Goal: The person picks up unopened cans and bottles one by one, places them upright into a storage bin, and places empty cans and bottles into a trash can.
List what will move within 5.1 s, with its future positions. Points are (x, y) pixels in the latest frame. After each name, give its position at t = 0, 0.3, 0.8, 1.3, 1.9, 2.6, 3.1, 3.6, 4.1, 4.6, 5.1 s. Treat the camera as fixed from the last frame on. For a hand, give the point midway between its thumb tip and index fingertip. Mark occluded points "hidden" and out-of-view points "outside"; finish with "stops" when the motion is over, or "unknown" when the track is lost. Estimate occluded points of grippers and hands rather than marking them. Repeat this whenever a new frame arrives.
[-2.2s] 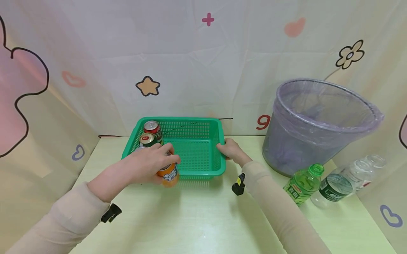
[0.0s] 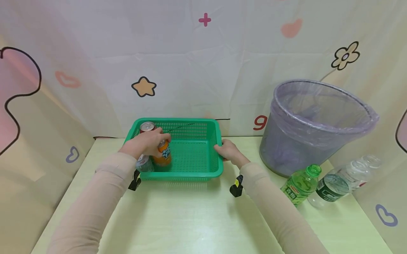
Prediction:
orange soda can: (162, 153) (163, 155) (165, 155) (167, 152) (168, 148) (168, 142) (169, 140) stops
left hand: (170, 148) (172, 150) (174, 150) (176, 147) (176, 144) (175, 136) (175, 132) stops

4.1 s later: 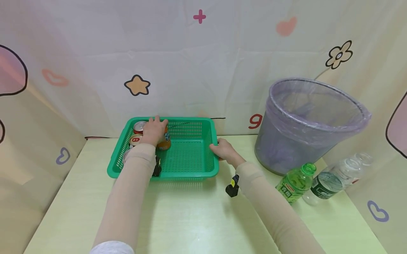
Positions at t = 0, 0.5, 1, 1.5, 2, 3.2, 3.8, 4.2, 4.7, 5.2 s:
left hand: (169, 129) (171, 129) (171, 129) (172, 130) (174, 130) (192, 144) (207, 148) (220, 148) (234, 148) (251, 140)
right hand: (212, 143) (212, 144) (212, 144) (212, 144) (214, 142) (220, 149) (225, 162) (234, 168) (255, 176) (280, 177)

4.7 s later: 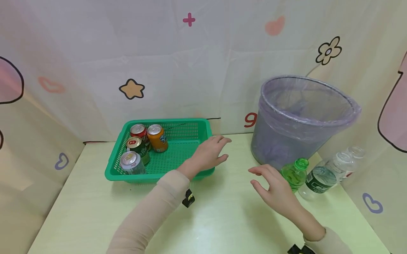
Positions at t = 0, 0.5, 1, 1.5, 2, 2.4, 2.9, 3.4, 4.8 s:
left hand: (229, 147) (244, 139) (251, 127) (254, 115) (263, 102) (265, 100) (266, 103) stops
right hand: (249, 173) (273, 173) (299, 169) (305, 168) (303, 164) (300, 163) (300, 165) (300, 166) (290, 172)

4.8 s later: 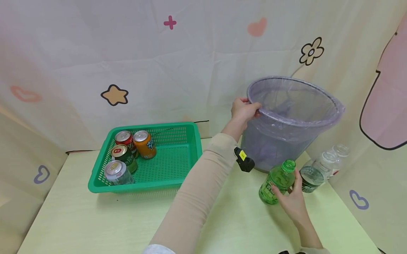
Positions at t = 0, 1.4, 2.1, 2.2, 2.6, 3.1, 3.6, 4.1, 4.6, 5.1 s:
green plastic bottle: (277, 183) (274, 180) (278, 178) (278, 177) (281, 175) (288, 165) (288, 162) (291, 153) (296, 146) (305, 132)
right hand: (279, 173) (275, 170) (275, 170) (275, 170) (278, 167) (281, 157) (280, 153) (281, 147) (285, 138) (290, 129)

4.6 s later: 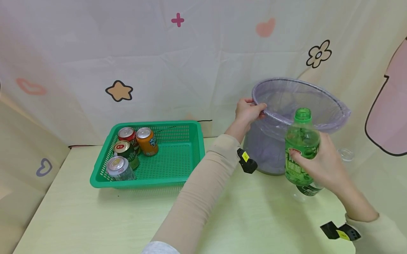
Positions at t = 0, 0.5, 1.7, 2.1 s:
green plastic bottle: (301, 149) (311, 135) (321, 108) (324, 101)
right hand: (290, 140) (296, 132) (306, 107) (307, 102)

